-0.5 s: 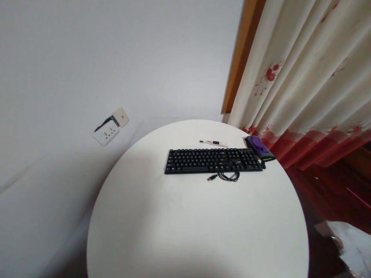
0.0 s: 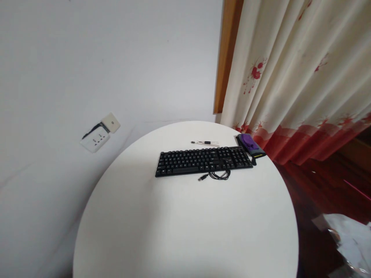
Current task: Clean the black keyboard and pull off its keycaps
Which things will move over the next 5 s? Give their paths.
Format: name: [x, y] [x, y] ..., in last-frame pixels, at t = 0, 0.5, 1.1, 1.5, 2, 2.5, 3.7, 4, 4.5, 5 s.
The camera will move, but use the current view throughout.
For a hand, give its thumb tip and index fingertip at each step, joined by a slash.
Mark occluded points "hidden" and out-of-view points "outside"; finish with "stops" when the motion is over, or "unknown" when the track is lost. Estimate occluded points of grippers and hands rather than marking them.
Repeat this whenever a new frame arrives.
black keyboard: [204, 161] [204, 161] [192, 166] [182, 174] [182, 174] [182, 174] [142, 184] [138, 185] [138, 185] [146, 178]
folded purple and gray cloth: [250, 144] [250, 144] [250, 144] [222, 148] [219, 142] [155, 142] [153, 148] stops
thin white cleaning brush: [204, 144] [204, 144] [204, 144] [204, 144] [186, 140] [141, 146] [137, 152] stops

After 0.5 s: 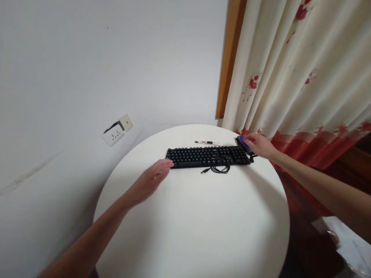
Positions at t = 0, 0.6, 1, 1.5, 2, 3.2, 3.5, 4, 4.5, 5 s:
black keyboard: [208, 157] [195, 162] [186, 168] [186, 168] [186, 168] [152, 174] [149, 173] [149, 173] [154, 171] [159, 170]
folded purple and gray cloth: [245, 144] [245, 144] [223, 147] [220, 143] [163, 141] [161, 145] stops
thin white cleaning brush: [206, 144] [206, 144] [206, 144] [190, 141] [150, 145] [147, 149] stops
left hand: [167, 175]/[171, 170] [157, 155]/[159, 155] [174, 147]/[175, 141] [186, 143]/[188, 141] [148, 148]/[147, 149] [106, 170]/[109, 171] [146, 167]/[145, 159] [213, 221]/[219, 202] [121, 162]/[123, 159] [123, 167]/[118, 166]
right hand: [246, 141]/[247, 142] [229, 148]/[227, 149] [226, 151]/[224, 151] [221, 146]/[222, 142] [161, 145]/[165, 142] [188, 157]/[190, 154] [205, 157]/[204, 154] [216, 168]/[215, 162] [214, 165]/[213, 160] [202, 173]/[202, 163]

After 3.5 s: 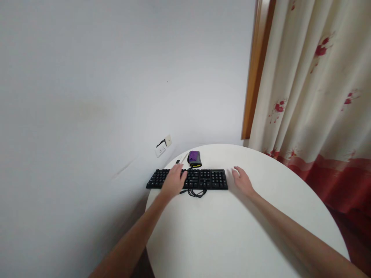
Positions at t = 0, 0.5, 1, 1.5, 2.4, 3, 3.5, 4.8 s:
black keyboard: [188, 179] [188, 179] [189, 179] [193, 178] [233, 183] [236, 170] [234, 171] [232, 176]
left hand: [186, 173]/[185, 167] [245, 231]/[251, 215] [169, 167]/[169, 165] [168, 172]/[164, 171] [196, 179]/[195, 174] [193, 172]/[194, 167] stops
right hand: [234, 170]/[233, 168] [245, 183]/[244, 178] [244, 179]/[242, 176] [232, 185]/[231, 176] [271, 179]/[275, 182] unknown

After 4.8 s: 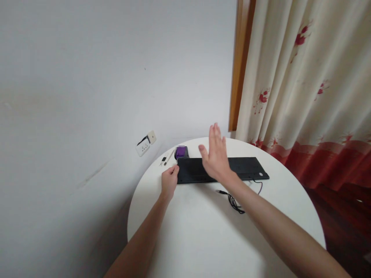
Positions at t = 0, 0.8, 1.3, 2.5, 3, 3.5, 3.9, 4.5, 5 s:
black keyboard: [220, 170] [219, 170] [218, 170] [220, 164] [218, 174] [222, 181] [223, 182] [223, 184] [228, 185]
left hand: [178, 167]/[181, 167] [178, 167]/[179, 165] [179, 167]/[179, 165] [171, 167]/[175, 166] [173, 171]/[175, 169] [178, 171]/[179, 176] [179, 172]/[180, 177] [180, 176]/[181, 184] [178, 167]/[179, 170]
right hand: [201, 147]/[212, 128] [214, 169]/[217, 158] [254, 148]/[255, 141] [279, 153]/[265, 158] [266, 157]/[257, 163] [260, 162]/[259, 169] [254, 164]/[257, 162] [238, 166]/[238, 168] [240, 165]/[239, 165]

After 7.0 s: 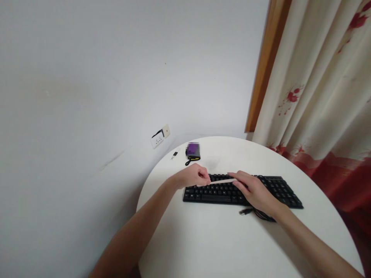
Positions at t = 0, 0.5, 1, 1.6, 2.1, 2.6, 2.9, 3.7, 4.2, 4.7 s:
thin white cleaning brush: [217, 182] [223, 175] [205, 173] [201, 175] [202, 173] [202, 172] [200, 173] [209, 174] [233, 176] [229, 174]
left hand: [208, 185]/[208, 187] [185, 164]/[189, 164] [184, 164]/[188, 163] [190, 166]/[193, 167] [186, 164]/[189, 166] [187, 165]/[190, 167] [186, 166]/[189, 167] [192, 168]/[192, 176] [202, 167]/[204, 178] [204, 166]/[208, 178]
right hand: [234, 182]/[226, 177] [236, 176]/[232, 178] [214, 170]/[213, 173] [212, 173]/[209, 176] [210, 169]/[211, 172] [211, 163]/[210, 168] [208, 166]/[207, 170] [218, 167]/[218, 171] [243, 170]/[243, 174] [242, 167]/[241, 172]

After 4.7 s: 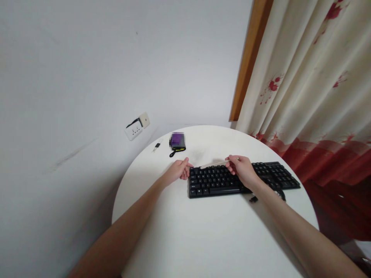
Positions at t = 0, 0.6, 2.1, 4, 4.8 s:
thin white cleaning brush: [216, 164] [228, 165] [242, 160] [261, 160] [281, 158]
right hand: [228, 156]/[227, 160] [239, 157]/[239, 161] [255, 151]/[253, 156] [275, 148]/[271, 154] [306, 150]/[295, 153]

